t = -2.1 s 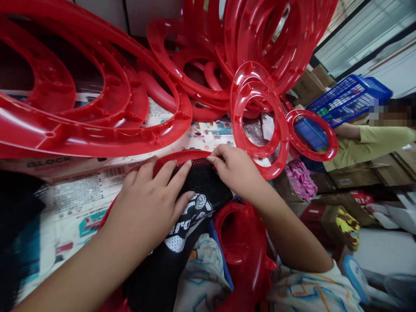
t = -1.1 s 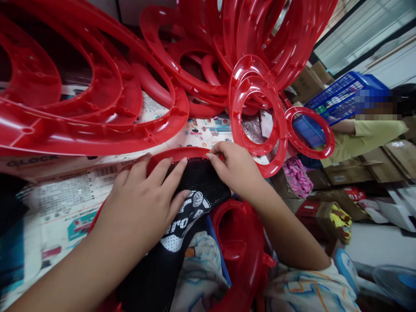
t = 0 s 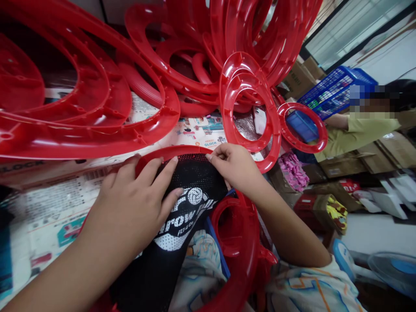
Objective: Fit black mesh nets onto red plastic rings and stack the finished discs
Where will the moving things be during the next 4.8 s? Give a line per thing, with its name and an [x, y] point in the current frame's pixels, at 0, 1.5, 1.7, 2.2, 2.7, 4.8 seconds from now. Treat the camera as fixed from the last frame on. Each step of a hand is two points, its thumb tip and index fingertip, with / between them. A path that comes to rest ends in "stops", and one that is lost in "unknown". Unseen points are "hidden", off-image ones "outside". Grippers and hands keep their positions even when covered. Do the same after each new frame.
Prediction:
black mesh net with white logo: [172, 229] [173, 230] [173, 231] [172, 230] [174, 230] [163, 244]
large red plastic ring: [173, 235] [174, 235] [174, 236] [173, 235] [175, 235] [164, 249]
left hand: [175, 187]/[174, 158] [174, 190]/[174, 158] [175, 190]/[174, 158] [173, 192]/[173, 158] [168, 193]/[173, 162] unknown
right hand: [209, 155]/[210, 162] [224, 161]/[224, 169] [223, 162]/[224, 168] [226, 178]/[224, 177] [234, 171]/[234, 179] [212, 169]/[200, 160]

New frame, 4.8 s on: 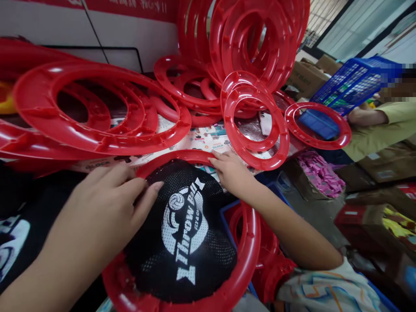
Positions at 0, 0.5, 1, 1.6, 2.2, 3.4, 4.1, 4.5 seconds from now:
black mesh net with white logo: [181, 230] [182, 225] [180, 220] [182, 220] [182, 221] [183, 220] [181, 219] [180, 216]
large red plastic ring: [182, 234] [182, 228] [177, 223] [178, 223] [179, 223] [178, 224] [176, 222] [176, 219]
right hand: [219, 167]/[210, 160] [178, 165]/[185, 167] [178, 158]/[182, 160] [184, 150]/[188, 157] [191, 159]/[193, 165] [199, 158]/[199, 159] [207, 151]/[211, 159] [208, 153]/[212, 161]

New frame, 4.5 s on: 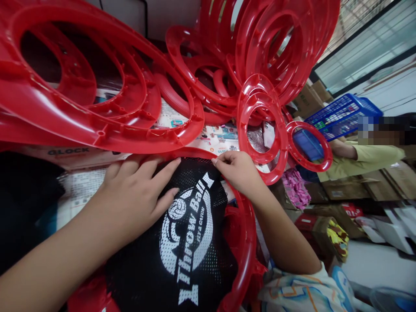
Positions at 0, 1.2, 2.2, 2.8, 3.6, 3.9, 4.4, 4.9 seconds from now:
black mesh net with white logo: [176, 232] [176, 235] [183, 238] [182, 228] [183, 227] stops
large red plastic ring: [170, 236] [171, 239] [176, 240] [176, 231] [176, 229] stops
left hand: [172, 185]/[176, 159] [171, 187]/[177, 159] [172, 206]/[191, 180] [183, 197]/[196, 174] stops
right hand: [214, 160]/[217, 170] [214, 166]/[213, 168] [200, 170]/[201, 173] [213, 160]/[209, 164] [211, 155]/[208, 160] [208, 152]/[207, 160] [205, 150]/[206, 159] [203, 152]/[206, 160]

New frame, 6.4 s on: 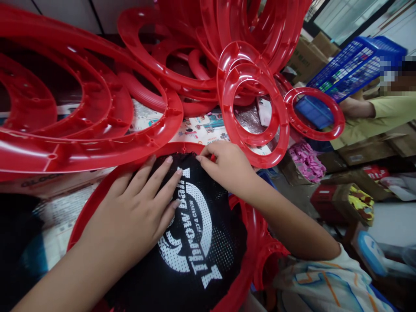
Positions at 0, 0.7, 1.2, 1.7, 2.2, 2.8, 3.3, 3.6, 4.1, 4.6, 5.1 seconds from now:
large red plastic ring: [170, 231] [182, 237] [179, 234] [177, 233] [175, 230] stops
left hand: [172, 199]/[181, 171] [165, 205]/[166, 179] [177, 194]/[181, 166] [175, 196]/[181, 167] stops
right hand: [200, 153]/[200, 159] [194, 172]/[197, 174] [200, 155]/[202, 163] [202, 147]/[202, 154] [199, 144]/[200, 153] [196, 142]/[198, 151] [204, 148]/[205, 154] [208, 171]/[217, 175] [209, 164]/[209, 162] [212, 150]/[213, 157] [211, 149]/[213, 156]

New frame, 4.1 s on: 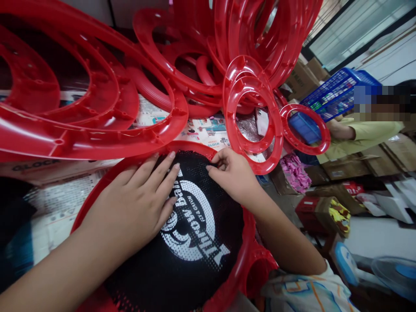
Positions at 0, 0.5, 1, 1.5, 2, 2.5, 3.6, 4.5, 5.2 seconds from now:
right hand: [208, 166]/[208, 164] [212, 153]/[212, 159] [211, 152]/[212, 159] [209, 151]/[210, 158] [215, 166]/[216, 175] [220, 156]/[219, 165] [223, 166]/[224, 171] [232, 171]/[227, 178] [228, 164]/[225, 170]

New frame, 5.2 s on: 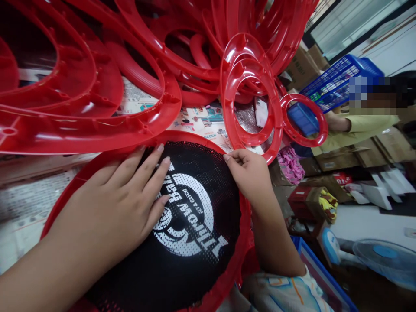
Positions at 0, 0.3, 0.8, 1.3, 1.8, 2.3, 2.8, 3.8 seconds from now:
left hand: [156, 193]/[170, 163] [157, 193]/[170, 163] [159, 197]/[169, 163] [160, 200]/[173, 157] [160, 201]/[172, 157] [160, 201]/[174, 160] [160, 203]/[173, 161] [161, 192]/[162, 159]
right hand: [227, 156]/[224, 163] [225, 157]/[224, 164] [224, 169]/[223, 158] [233, 166]/[234, 156] [230, 166]/[232, 158] [235, 180]/[234, 186] [237, 181]/[238, 188] [252, 174]/[250, 176]

